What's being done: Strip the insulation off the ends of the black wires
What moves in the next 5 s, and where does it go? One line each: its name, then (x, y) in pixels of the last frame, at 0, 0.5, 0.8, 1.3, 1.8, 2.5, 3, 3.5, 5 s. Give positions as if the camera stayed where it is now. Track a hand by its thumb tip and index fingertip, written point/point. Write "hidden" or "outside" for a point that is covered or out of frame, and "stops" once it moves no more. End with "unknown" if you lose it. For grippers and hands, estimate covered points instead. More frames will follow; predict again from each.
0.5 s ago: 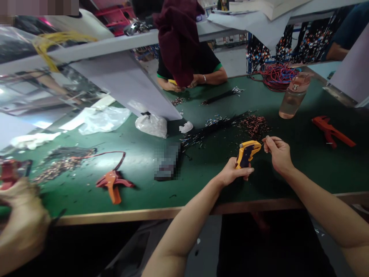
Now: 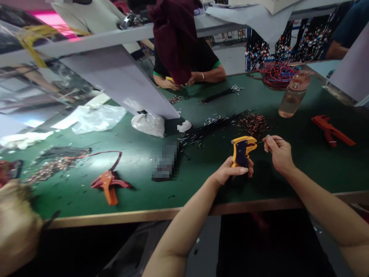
yellow and black wire stripper: (242, 152) (241, 153) (242, 153) (243, 155) (238, 149) (234, 138) (246, 131) (238, 135) (241, 138)
thin black wire: (277, 139) (276, 139) (275, 139) (274, 140) (274, 142) (285, 175) (276, 160) (282, 172) (286, 132)
left hand: (247, 171)/(252, 165) (249, 171)/(248, 168) (250, 171)/(249, 169) (253, 172)/(248, 171) (248, 166)/(248, 164) (249, 153)/(250, 145) (254, 159)/(257, 140) (248, 160)/(254, 146) (250, 158)/(253, 148)
right hand: (264, 135)/(263, 142) (264, 136)/(263, 142) (264, 136)/(263, 142) (263, 136)/(262, 143) (262, 140)/(264, 148) (247, 159)/(247, 161) (250, 154)/(251, 159) (247, 160)/(248, 160) (277, 128)/(274, 132)

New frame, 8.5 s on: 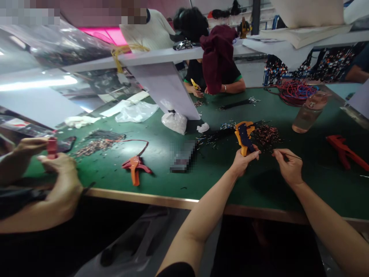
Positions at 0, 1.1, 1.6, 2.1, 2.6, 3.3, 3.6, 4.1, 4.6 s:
yellow and black wire stripper: (244, 137) (241, 136) (249, 140) (259, 146) stops
thin black wire: (294, 156) (300, 145) (298, 150) (303, 175) (301, 191) (305, 196) (306, 196) (305, 195) (303, 189)
left hand: (260, 153)/(256, 148) (254, 149)/(248, 146) (261, 156)/(256, 150) (269, 166)/(267, 158) (270, 161)/(264, 157) (269, 161)/(262, 161) (269, 161)/(262, 161) (269, 160)/(261, 161) (269, 158)/(257, 165)
right hand: (275, 150)/(271, 153) (290, 139)/(288, 145) (285, 143)/(281, 149) (277, 151)/(274, 152) (272, 155)/(271, 156) stops

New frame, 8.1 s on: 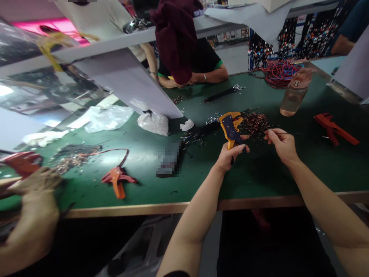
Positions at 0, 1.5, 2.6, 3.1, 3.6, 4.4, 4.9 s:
yellow and black wire stripper: (231, 130) (239, 134) (237, 134) (234, 134) (233, 132) (248, 141) (248, 141)
thin black wire: (286, 134) (285, 163) (289, 132) (282, 136) (286, 131) stops
left hand: (244, 146)/(246, 139) (252, 150)/(249, 148) (248, 151)/(250, 145) (246, 153)/(250, 142) (243, 151)/(247, 141) (252, 162)/(257, 151) (252, 161)/(257, 150)
right hand: (266, 130)/(264, 134) (257, 145)/(251, 146) (282, 126)/(271, 132) (268, 129)/(262, 137) (271, 125)/(270, 133) (276, 123)/(273, 133) (273, 125)/(272, 134)

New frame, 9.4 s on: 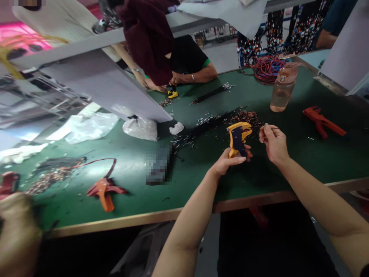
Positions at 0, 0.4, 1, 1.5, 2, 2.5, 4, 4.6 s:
yellow and black wire stripper: (238, 140) (238, 140) (229, 135) (238, 139) (241, 141) (242, 143) (225, 133) (221, 131)
thin black wire: (278, 129) (276, 129) (278, 127) (278, 128) (277, 127) (277, 128) (275, 137) (273, 139)
left hand: (245, 160)/(250, 149) (248, 158)/(248, 154) (243, 147)/(236, 154) (247, 157)/(247, 153) (249, 160)/(250, 155) (250, 161)/(250, 157) (240, 150)/(244, 141) (236, 146)/(239, 137)
right hand: (264, 124)/(259, 131) (262, 124)/(259, 131) (266, 122)/(263, 129) (263, 123)/(261, 130) (261, 124)/(260, 132) (261, 123)/(260, 131) (252, 132)/(253, 141) (251, 137)/(249, 139)

